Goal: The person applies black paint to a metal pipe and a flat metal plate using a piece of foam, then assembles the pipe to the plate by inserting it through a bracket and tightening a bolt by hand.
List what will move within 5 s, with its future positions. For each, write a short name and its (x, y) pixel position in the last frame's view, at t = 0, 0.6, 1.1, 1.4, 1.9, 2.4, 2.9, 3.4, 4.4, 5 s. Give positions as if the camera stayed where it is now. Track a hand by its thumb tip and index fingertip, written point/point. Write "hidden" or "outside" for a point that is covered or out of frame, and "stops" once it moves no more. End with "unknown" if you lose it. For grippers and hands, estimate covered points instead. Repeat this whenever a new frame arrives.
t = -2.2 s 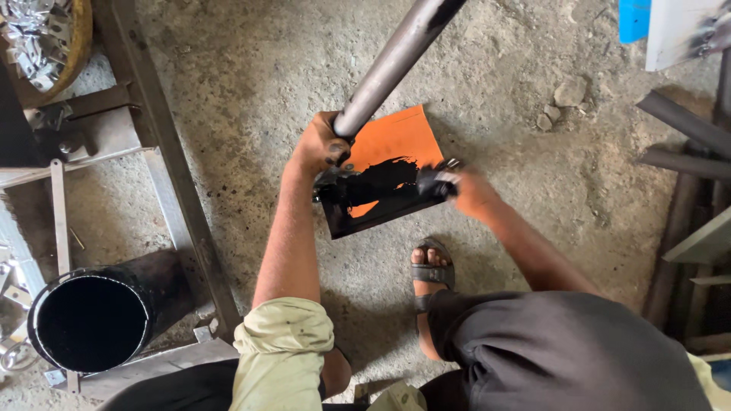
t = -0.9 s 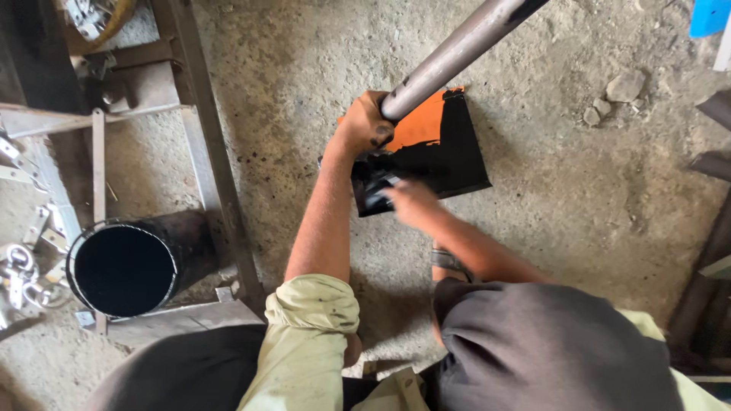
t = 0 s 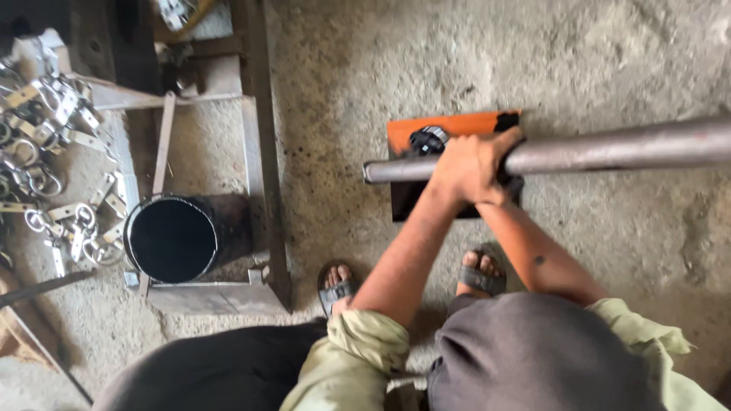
metal hoe with pipe handle and flat blade: (480, 160) (458, 193) (456, 192) (459, 196) (469, 195) (466, 194) (489, 178) (365, 179) (344, 167) (349, 167)
black paint-soaked foam rag: (428, 142) (413, 146) (402, 134) (408, 137) (442, 141) (482, 139) (648, 105) (662, 9) (459, 162) (444, 150)
left hand: (508, 186)/(518, 134) (525, 235)/(519, 194) (522, 238)/(520, 200) (525, 238)/(521, 200) (522, 232)/(523, 198) (519, 231)/(518, 198) (474, 196)/(462, 160) (287, 137)/(275, 122) (268, 116)/(258, 113) (263, 119)/(247, 115)
right hand: (446, 167)/(438, 157) (430, 160)/(424, 155) (410, 157)/(406, 155) (420, 154)/(414, 147) (444, 158)/(445, 141) (481, 146)/(487, 125) (648, 87)/(657, 78) (641, 70)/outside (462, 197)/(445, 165) (434, 166)/(445, 146)

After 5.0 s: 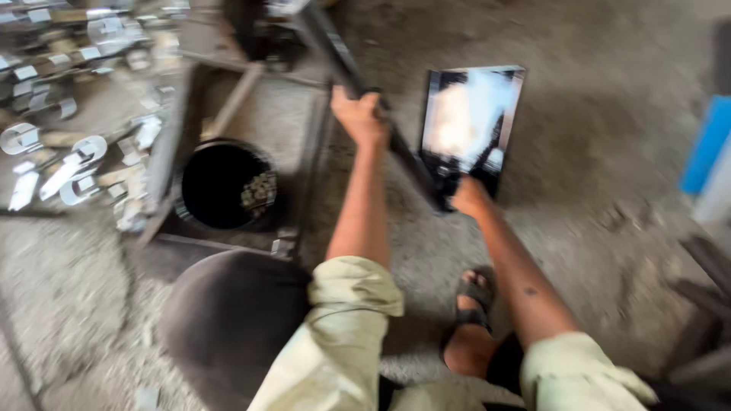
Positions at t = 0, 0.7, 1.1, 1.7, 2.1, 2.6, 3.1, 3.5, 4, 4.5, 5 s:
metal hoe with pipe handle and flat blade: (428, 154) (425, 141) (425, 143) (425, 132) (446, 154) (453, 150) (460, 155) (452, 157) (442, 146) (425, 148) (530, 156)
black paint-soaked foam rag: (459, 185) (450, 210) (452, 200) (521, 199) (484, 218) (480, 216) (478, 213) (478, 204) (566, 192) (577, 209) (672, 230)
left hand: (373, 95)/(361, 88) (371, 86)/(356, 73) (375, 83)/(358, 69) (487, 100)/(464, 71) (523, 70)/(491, 48) (550, 67)/(524, 42) (554, 66)/(526, 42) (534, 68)/(504, 40) (479, 82)/(435, 54) (455, 176)/(461, 166) (478, 161)/(487, 137)
right hand: (449, 196)/(460, 182) (440, 219)/(447, 204) (447, 208)/(461, 190) (518, 204)/(521, 198) (473, 220)/(488, 209) (449, 226)/(452, 221) (461, 225)/(455, 215) (454, 220)/(450, 212) (566, 186)/(571, 178) (601, 198)/(599, 189) (664, 237)/(691, 213)

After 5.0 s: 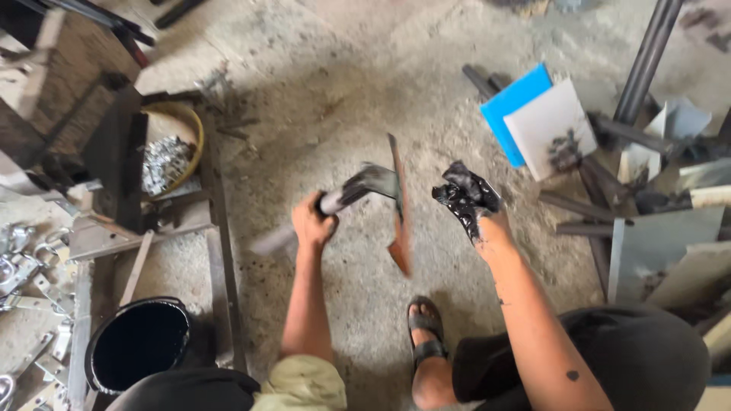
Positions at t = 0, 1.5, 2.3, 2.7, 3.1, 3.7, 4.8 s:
metal hoe with pipe handle and flat blade: (360, 194) (348, 183) (344, 185) (338, 203) (354, 207) (367, 227) (350, 207)
black paint-soaked foam rag: (466, 196) (377, 196) (391, 183) (359, 187) (289, 175) (331, 172) (355, 123)
left hand: (330, 212)/(326, 195) (324, 206)/(321, 198) (312, 212)/(310, 208) (314, 228)/(310, 223) (324, 224)/(319, 220) (330, 224)/(328, 215) (311, 193)/(312, 194)
right hand: (464, 203)/(468, 182) (381, 207)/(384, 180) (389, 183)/(392, 167) (367, 202)/(365, 175) (312, 204)/(295, 170) (353, 166)/(348, 133) (370, 138)/(363, 107)

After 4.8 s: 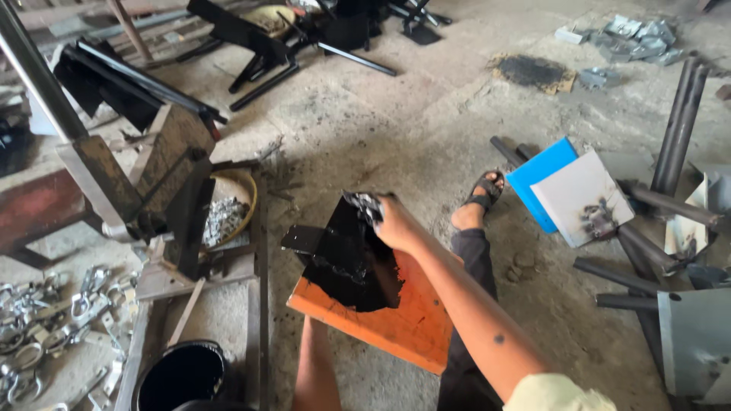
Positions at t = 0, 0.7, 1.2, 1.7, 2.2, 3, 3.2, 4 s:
metal hoe with pipe handle and flat blade: (365, 285) (369, 275) (352, 262) (373, 265) (347, 252) (358, 244) (359, 239) (351, 255)
black paint-soaked foam rag: (364, 209) (384, 230) (423, 253) (443, 244) (473, 295) (387, 275) (352, 267) (407, 282)
right hand: (377, 222)/(371, 196) (390, 240)/(387, 223) (431, 269)/(422, 248) (447, 258)/(444, 241) (458, 319)/(465, 301) (377, 298)/(379, 277) (350, 298)/(353, 280) (415, 304)/(414, 274)

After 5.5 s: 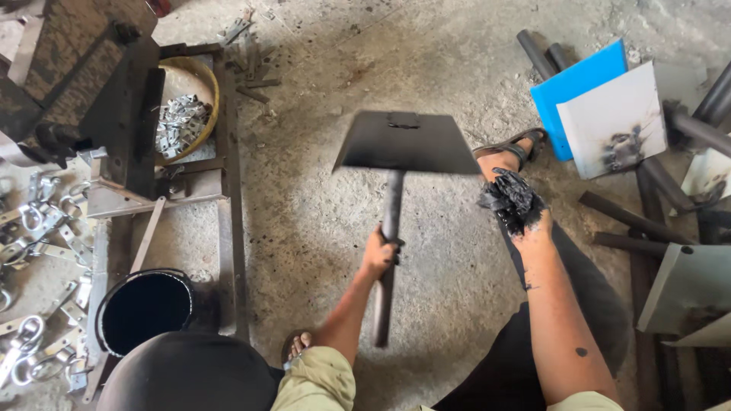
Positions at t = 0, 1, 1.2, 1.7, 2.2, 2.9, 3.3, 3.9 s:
metal hoe with pipe handle and flat blade: (397, 177) (415, 193) (423, 193) (409, 194) (413, 183) (417, 189) (411, 186) (427, 195)
black paint-soaked foam rag: (512, 200) (443, 197) (431, 206) (404, 285) (406, 236) (397, 307) (415, 217) (393, 274)
left hand: (395, 242)/(391, 227) (418, 278)/(418, 276) (417, 328)/(410, 308) (394, 332)/(378, 314) (390, 336)/(363, 305) (373, 332)/(357, 315) (365, 344)/(345, 311) (370, 337)/(354, 309)
right hand: (524, 185)/(507, 177) (444, 197)/(439, 191) (431, 206)/(426, 197) (411, 304)/(394, 290) (406, 247)/(400, 248) (399, 351)/(394, 310) (412, 245)/(413, 223) (399, 309)/(387, 276)

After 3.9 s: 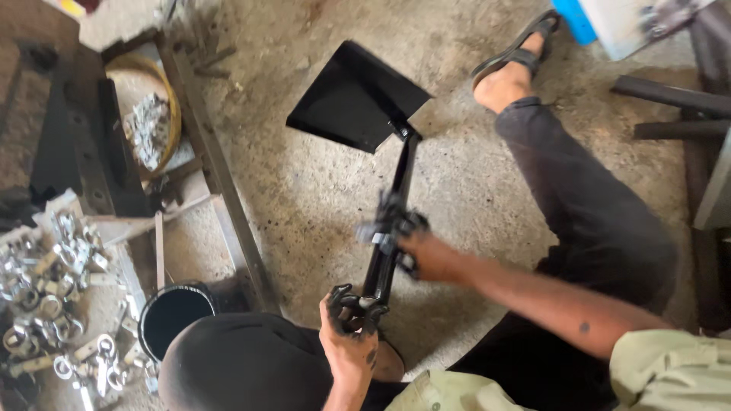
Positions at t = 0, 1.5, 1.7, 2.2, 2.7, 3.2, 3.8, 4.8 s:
metal hoe with pipe handle and flat blade: (397, 143) (364, 173) (357, 177) (340, 179) (334, 184) (317, 232) (287, 321) (335, 205)
black paint-soaked foam rag: (394, 228) (351, 193) (387, 155) (383, 136) (365, 149) (279, 289) (328, 240) (398, 167)
left hand: (374, 311)/(349, 290) (296, 272)/(262, 255) (306, 295)/(266, 271) (318, 274)/(274, 264) (327, 270)/(286, 242) (318, 281)/(265, 277) (278, 331)/(245, 321) (339, 300)/(307, 268)
right hand: (409, 261)/(388, 233) (324, 239)/(321, 197) (355, 195)/(354, 164) (383, 158)/(368, 147) (364, 152)/(354, 139) (280, 305)/(256, 291) (335, 243)/(329, 225) (401, 144)/(387, 148)

